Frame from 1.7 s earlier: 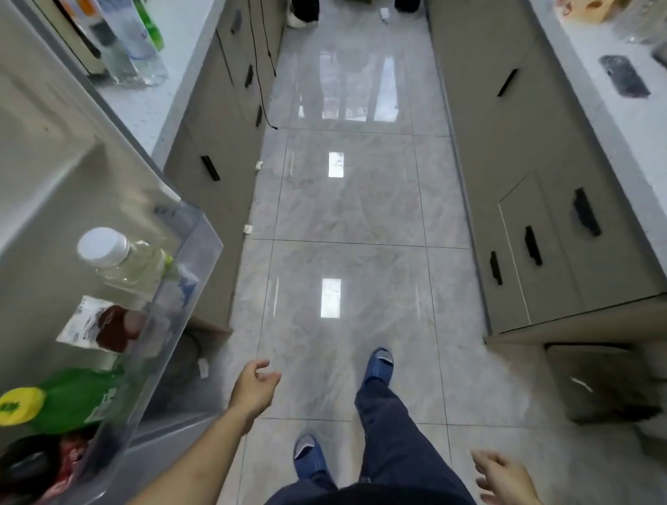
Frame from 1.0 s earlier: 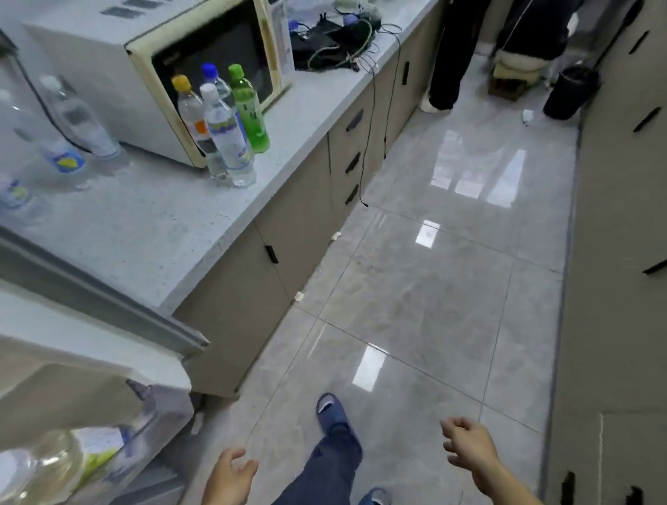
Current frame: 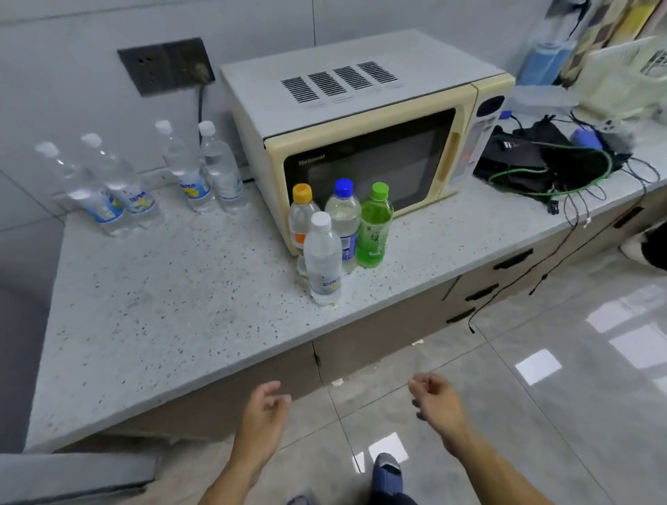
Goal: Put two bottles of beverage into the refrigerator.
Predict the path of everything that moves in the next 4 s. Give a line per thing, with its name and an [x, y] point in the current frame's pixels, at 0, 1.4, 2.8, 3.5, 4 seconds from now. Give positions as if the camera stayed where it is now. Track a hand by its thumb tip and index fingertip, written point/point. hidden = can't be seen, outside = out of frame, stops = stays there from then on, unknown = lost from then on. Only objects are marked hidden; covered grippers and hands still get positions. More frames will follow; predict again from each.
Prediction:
green tea bottle: [374, 227] [389, 285] outside outside outside
clear bottle with white cap: [323, 260] [303, 275] outside hidden hidden
left hand: [287, 397]/[282, 385] [333, 274]/[304, 269] unknown
right hand: [412, 387]/[413, 391] [384, 292]/[393, 268] outside unknown

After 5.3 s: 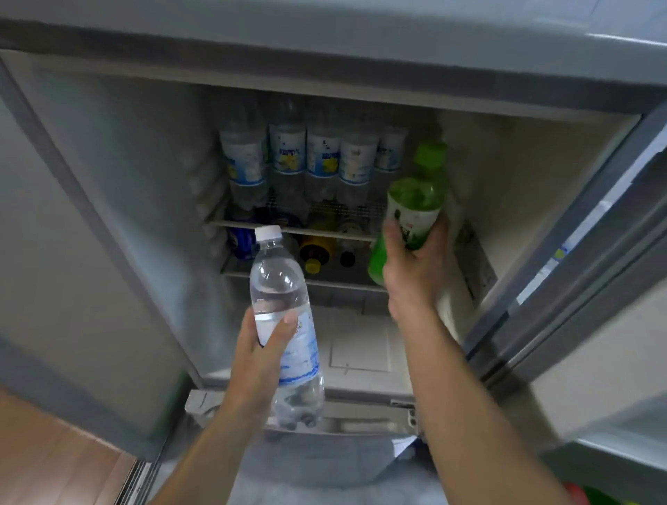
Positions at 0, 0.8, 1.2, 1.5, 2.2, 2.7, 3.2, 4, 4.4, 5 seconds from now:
green tea bottle: [410, 216] [403, 146] [405, 149] [405, 150] [404, 151] [399, 155] [399, 155] hidden hidden hidden
clear bottle with white cap: [286, 331] [279, 241] [283, 242] [283, 246] [269, 250] [288, 245] [354, 181] [398, 171] [391, 165] [392, 167]
left hand: [293, 318]/[287, 300] [290, 230]/[279, 217] [292, 231]/[283, 219] [293, 236]/[283, 223] [275, 240]/[269, 227] [298, 232]/[288, 222] [362, 190]/[359, 176] [284, 275]/[289, 259] [269, 298]/[276, 279] [268, 307]/[275, 290]
right hand: [389, 220]/[419, 203] [400, 146]/[418, 147] [390, 161]/[421, 157] [395, 173]/[425, 167] [395, 172]/[423, 166] [398, 182]/[406, 179] [319, 230]/[352, 195] [377, 178]/[404, 164] [372, 171]/[402, 157] [380, 183]/[405, 172]

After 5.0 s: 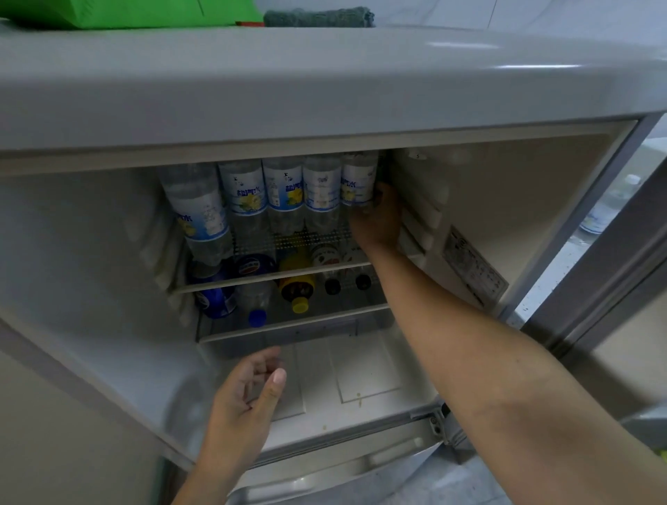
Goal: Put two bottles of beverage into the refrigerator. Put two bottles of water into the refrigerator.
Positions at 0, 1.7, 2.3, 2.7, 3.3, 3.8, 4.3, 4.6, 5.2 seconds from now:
water bottle with pale label: hidden hidden hidden hidden [593, 210] [593, 210] [593, 210] [593, 210] outside

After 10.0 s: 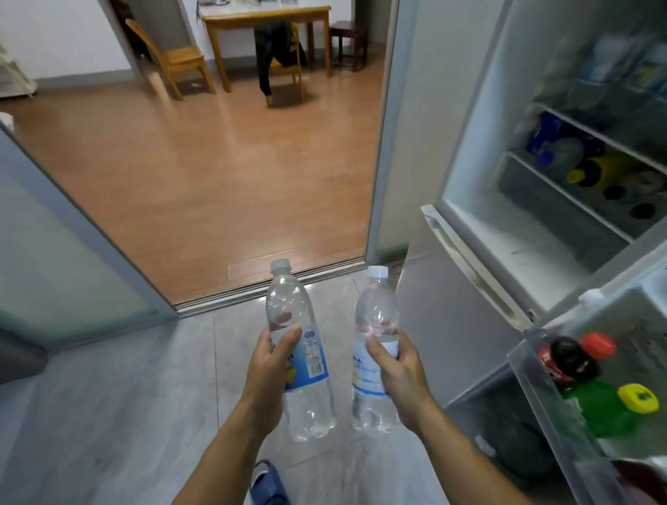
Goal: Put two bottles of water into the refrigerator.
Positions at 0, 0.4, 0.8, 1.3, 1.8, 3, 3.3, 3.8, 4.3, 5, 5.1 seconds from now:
water bottle with blue label: [298, 351] [292, 234] [364, 197] [453, 151] [561, 92] [620, 73] [622, 71] [621, 70] [621, 62] hidden hidden
water bottle with pale label: [375, 351] [353, 261] [419, 236] [510, 197] [613, 110] [659, 82] [657, 81] [654, 78] [651, 71] hidden hidden
left hand: [300, 332]/[300, 321] [303, 228]/[305, 220] [377, 196]/[378, 193] [468, 152]/[468, 151] [573, 102]/[572, 81] [603, 99]/[604, 79] [603, 96]/[601, 80] [581, 107]/[591, 97] [579, 112]/[586, 100] [486, 296]/[501, 290] [447, 328]/[462, 324]
right hand: [367, 336]/[369, 329] [353, 255]/[358, 250] [421, 229]/[430, 232] [513, 191]/[519, 197] [604, 108]/[624, 112] [627, 99]/outside [626, 96]/outside [625, 98]/outside [616, 105]/[645, 97] [480, 357]/[490, 363] [432, 409]/[441, 422]

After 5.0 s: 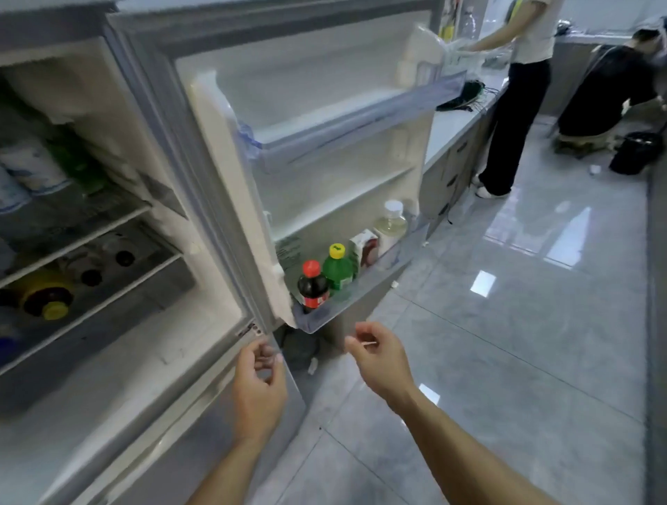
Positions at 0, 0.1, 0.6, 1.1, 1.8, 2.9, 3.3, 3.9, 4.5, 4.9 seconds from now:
left hand: [277, 355]/[270, 341] [312, 389]/[307, 372] [320, 496]/[305, 480] [374, 396]/[368, 393] [437, 346]/[431, 343] [426, 248]/[426, 251] [420, 218]/[418, 218] [358, 156]/[354, 152] [285, 124]/[277, 126] [254, 117]/[238, 110]
right hand: [347, 340]/[350, 331] [402, 365]/[405, 356] outside outside [618, 366]/[621, 372] [507, 230]/[512, 230] [446, 189]/[443, 189] [356, 138]/[352, 135] [274, 106]/[270, 105] [265, 111]/[261, 110]

